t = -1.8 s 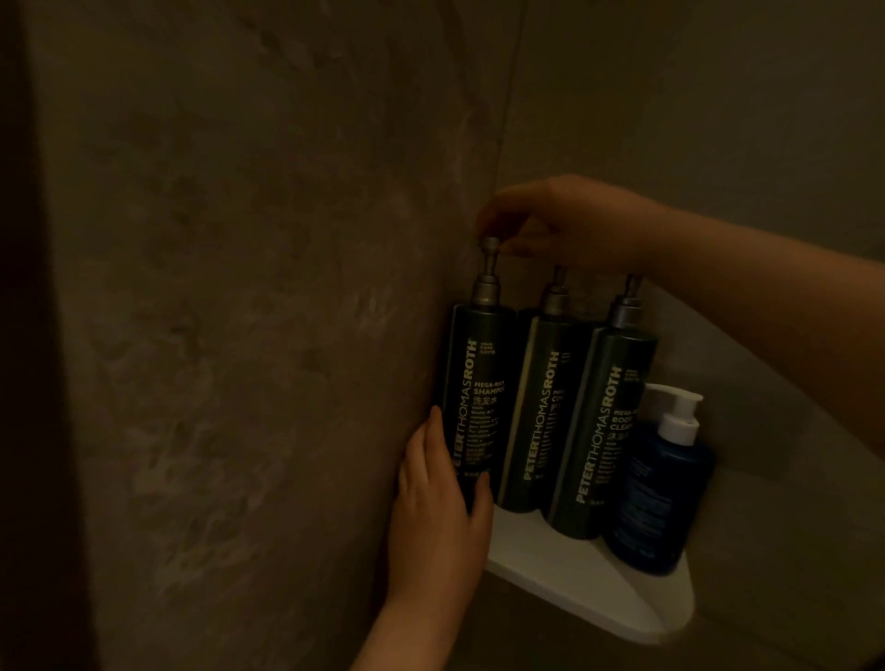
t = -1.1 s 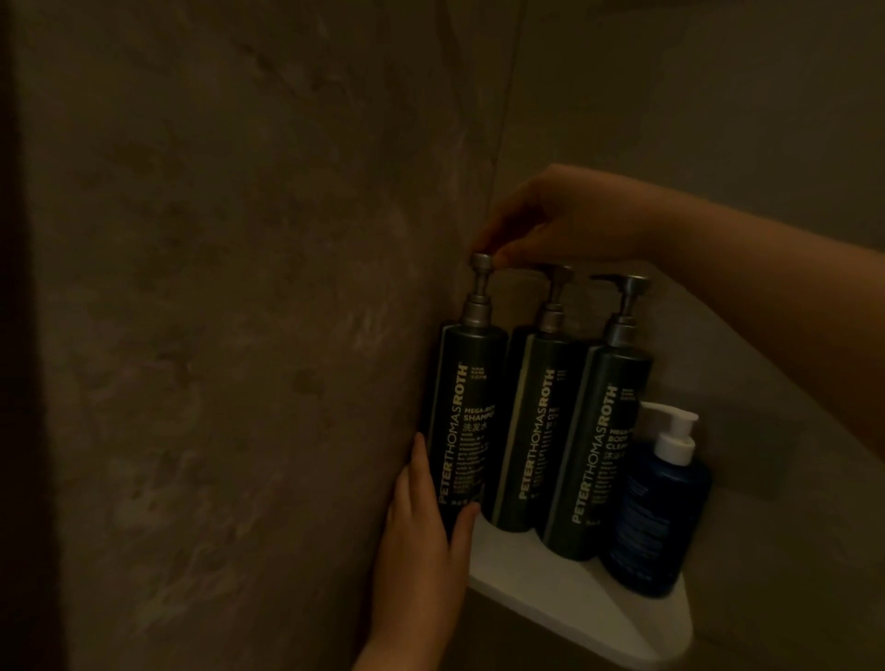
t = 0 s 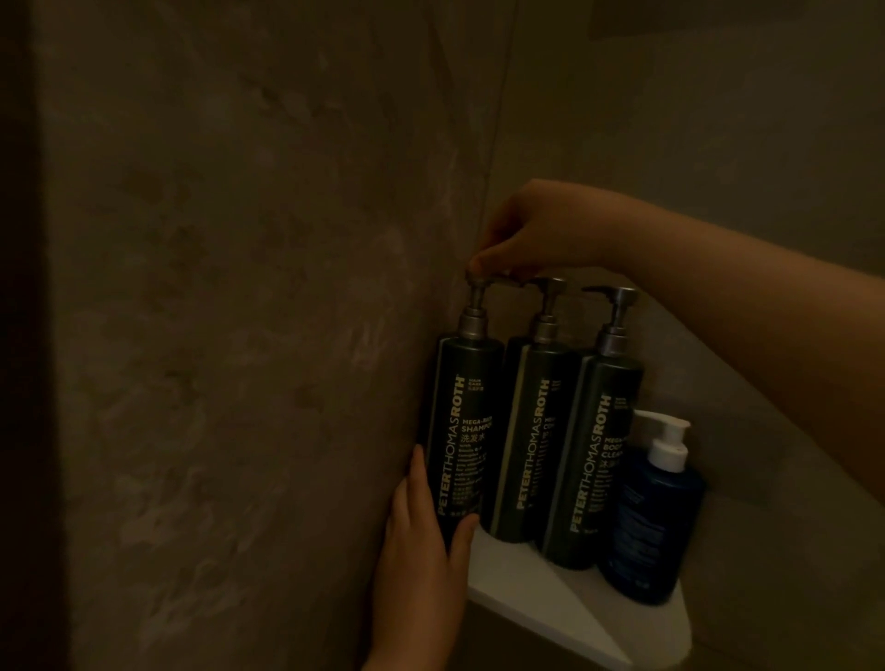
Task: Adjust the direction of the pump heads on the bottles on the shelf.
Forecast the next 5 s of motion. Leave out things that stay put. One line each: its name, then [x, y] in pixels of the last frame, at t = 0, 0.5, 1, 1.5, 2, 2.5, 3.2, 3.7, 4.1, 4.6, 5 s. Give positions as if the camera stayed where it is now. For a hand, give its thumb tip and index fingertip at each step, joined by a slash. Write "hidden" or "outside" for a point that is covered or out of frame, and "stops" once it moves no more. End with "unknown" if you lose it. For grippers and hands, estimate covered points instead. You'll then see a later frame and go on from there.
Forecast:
dark green shampoo pump bottle: [460, 421] [461, 422] [463, 419] [463, 421] [466, 421] [467, 422] [468, 420] [466, 415] [470, 409] stops
left hand: [479, 505]/[411, 441] [478, 505]/[413, 442] [480, 507]/[415, 446] [481, 508]/[413, 448] [486, 508]/[411, 450] [490, 512]/[420, 452] [482, 541]/[445, 457] [474, 539]/[471, 467] [488, 501]/[476, 437] [496, 502]/[484, 441] [500, 512]/[488, 451]
right hand: [468, 264]/[480, 268] [506, 273]/[463, 267] [488, 280]/[459, 268] [488, 280]/[473, 270] [490, 281]/[472, 271] [493, 280]/[476, 270] [494, 278]/[480, 268] [502, 267]/[475, 265] [507, 269]/[478, 269] [505, 268]/[475, 263] [548, 262]/[530, 261]

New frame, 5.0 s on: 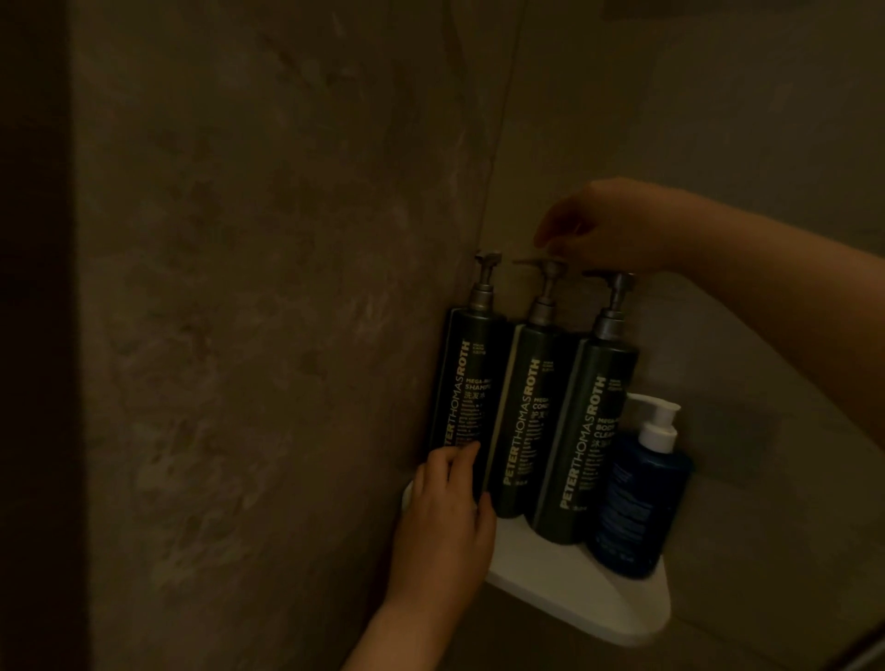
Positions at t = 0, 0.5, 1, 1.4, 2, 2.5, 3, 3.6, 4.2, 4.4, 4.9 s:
dark green conditioner pump bottle: [526, 405] [527, 405] [524, 410] [527, 420] stops
left hand: [493, 487]/[484, 429] [511, 491]/[482, 429] [523, 497]/[478, 427] [543, 508]/[480, 423] [533, 514]/[481, 433] stops
right hand: [551, 245]/[533, 243] [545, 265]/[531, 256] [546, 263]/[537, 260] [544, 266]/[533, 260] [537, 256]/[528, 258] [559, 274]/[518, 267] [555, 266]/[525, 256] [557, 260]/[539, 260] [543, 260]/[546, 262] [551, 255]/[533, 252] [561, 258]/[530, 252]

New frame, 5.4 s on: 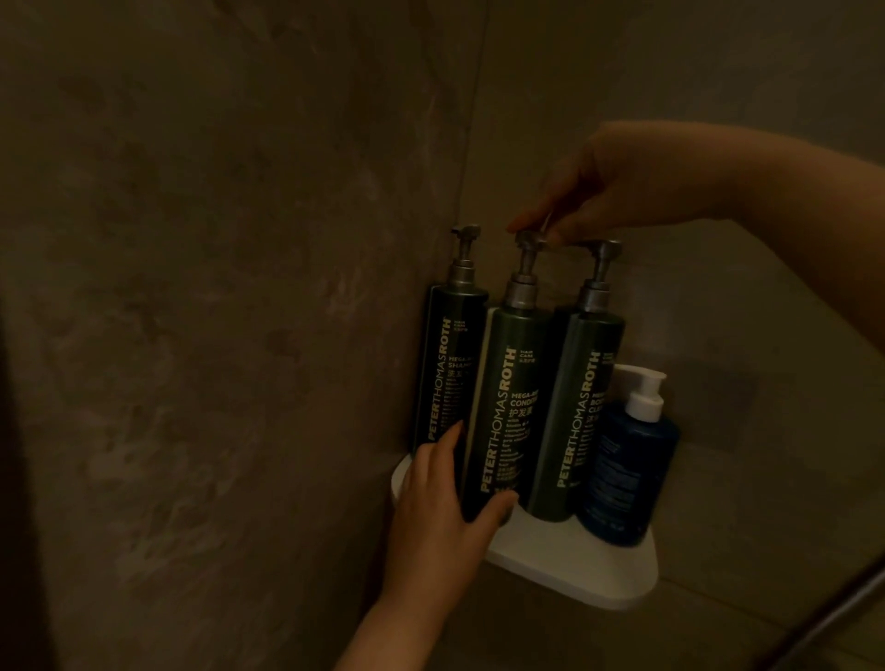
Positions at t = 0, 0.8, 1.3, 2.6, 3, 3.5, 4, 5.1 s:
dark green conditioner pump bottle: [509, 398] [510, 398] [510, 398] [514, 379] stops
dark green body cleanser pump bottle: [575, 401] [575, 401] [575, 401] [575, 401] [576, 397] [574, 411] [568, 417] [568, 417]
left hand: [516, 492]/[462, 412] [518, 490]/[460, 413] [522, 495]/[463, 411] [502, 465]/[505, 423] [545, 476]/[527, 430] [597, 499]/[531, 404] [590, 511]/[534, 414] [590, 509]/[529, 411]
right hand: [545, 244]/[509, 234] [537, 244]/[515, 228] [545, 241]/[521, 223] [557, 234]/[528, 234] [587, 241]/[570, 233] [588, 245]/[573, 224] [617, 242]/[575, 235] [595, 234]/[601, 243]

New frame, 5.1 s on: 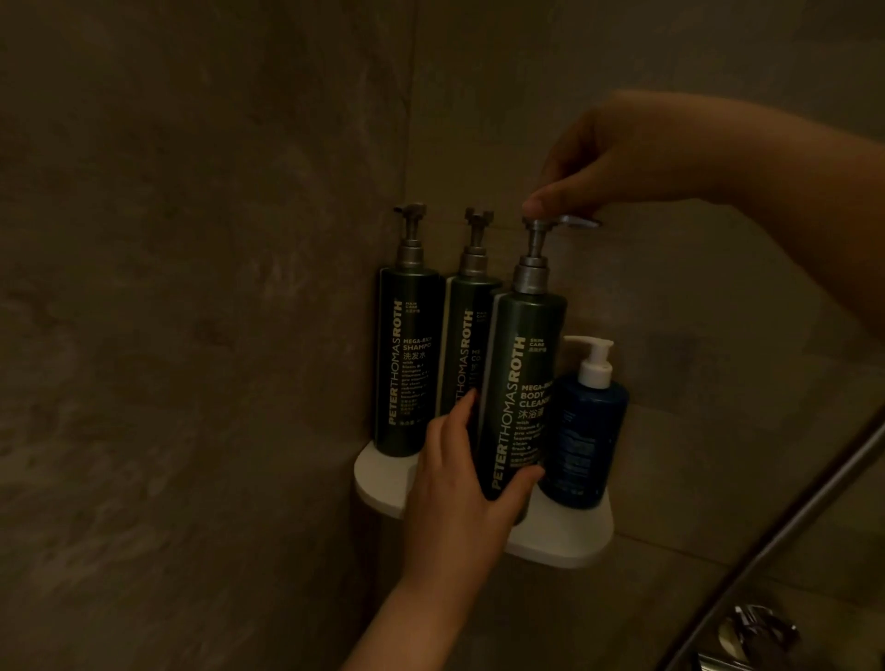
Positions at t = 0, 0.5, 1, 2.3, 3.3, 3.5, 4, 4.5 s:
dark green body cleanser pump bottle: [519, 389] [516, 387] [517, 387] [528, 380] [529, 363] stops
blue bottle with white pump: [585, 436] [585, 436] [585, 436] [585, 436] [585, 436] [585, 436] [586, 440] [582, 465]
left hand: [545, 475]/[483, 386] [545, 475]/[483, 387] [544, 473]/[480, 384] [528, 472]/[495, 399] [525, 451]/[501, 379] [542, 474]/[525, 406] [568, 496]/[540, 431] [609, 520]/[546, 421]
right hand: [529, 204]/[540, 215] [562, 218]/[521, 213] [557, 218]/[515, 208] [562, 212]/[542, 206] [578, 219]/[557, 196] [591, 335]/[582, 329] [603, 346]/[596, 338] [593, 362]/[576, 361]

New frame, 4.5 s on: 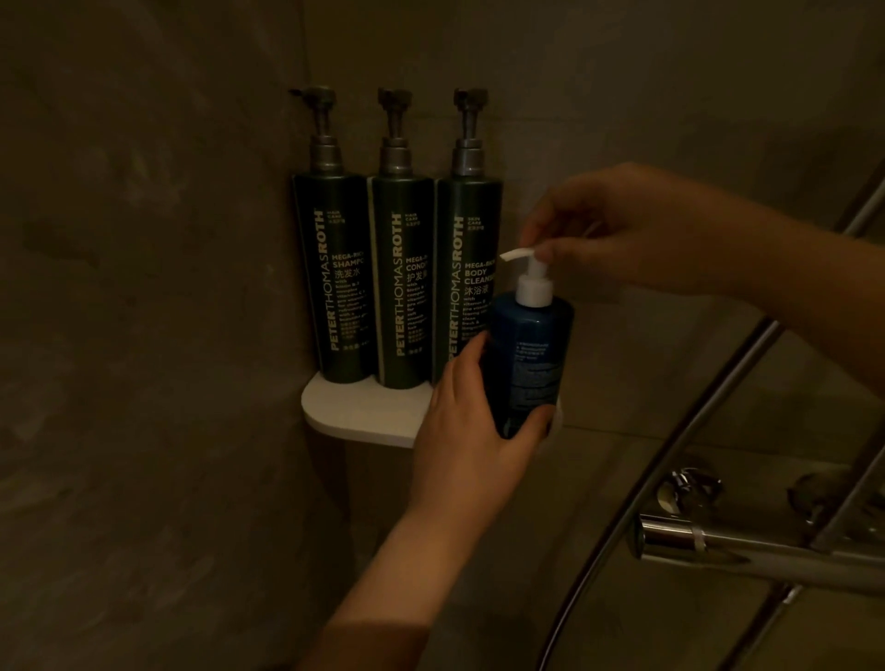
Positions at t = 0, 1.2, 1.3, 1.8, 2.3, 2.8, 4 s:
left hand: [556, 410]/[491, 323] [563, 410]/[482, 326] [556, 400]/[486, 327] [534, 402]/[486, 318] [541, 404]/[491, 323] [546, 404]/[480, 322] [507, 455]/[507, 380]
right hand: [532, 253]/[514, 253] [533, 260]/[495, 251] [529, 253]/[492, 237] [540, 258]/[514, 263] [553, 256]/[525, 257] [553, 266]/[509, 265] [529, 443]/[533, 383]

